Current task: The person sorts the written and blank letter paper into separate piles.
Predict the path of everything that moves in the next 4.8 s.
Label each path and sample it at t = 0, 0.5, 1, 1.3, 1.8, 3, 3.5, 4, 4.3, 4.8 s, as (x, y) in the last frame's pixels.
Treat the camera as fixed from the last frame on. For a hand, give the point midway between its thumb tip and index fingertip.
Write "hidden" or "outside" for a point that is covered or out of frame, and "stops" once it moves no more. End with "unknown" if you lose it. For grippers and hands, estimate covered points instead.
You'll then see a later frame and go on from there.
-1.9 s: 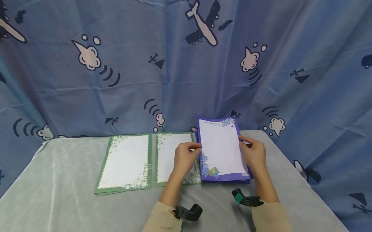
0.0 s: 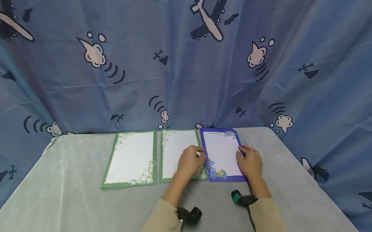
green-bordered floral letter paper: (181, 154) (181, 154) (181, 154) (181, 154) (181, 153) (180, 151) (178, 149) (169, 143) (160, 138) (141, 134)
left hand: (211, 153) (182, 151) (170, 152) (171, 153) (171, 154) (169, 151) (166, 149) (156, 141) (146, 136) (129, 132)
right hand: (245, 148) (245, 149) (244, 149) (240, 148) (203, 149) (206, 149) (206, 148) (199, 144) (193, 138) (175, 130)

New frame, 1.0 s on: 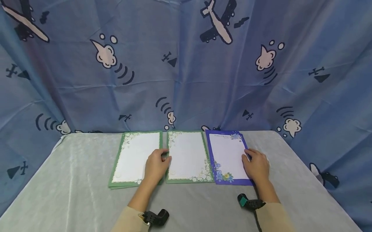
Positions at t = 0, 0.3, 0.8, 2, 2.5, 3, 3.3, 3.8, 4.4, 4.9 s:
green-bordered floral letter paper: (188, 156) (188, 156) (188, 155) (187, 152) (186, 150) (177, 144) (170, 139) (152, 134) (145, 140) (140, 150)
left hand: (176, 153) (177, 154) (177, 155) (175, 152) (172, 150) (163, 141) (154, 136) (137, 132) (131, 136) (127, 147)
right hand: (250, 152) (246, 151) (209, 151) (213, 152) (213, 150) (206, 145) (200, 140) (182, 131) (174, 138) (166, 148)

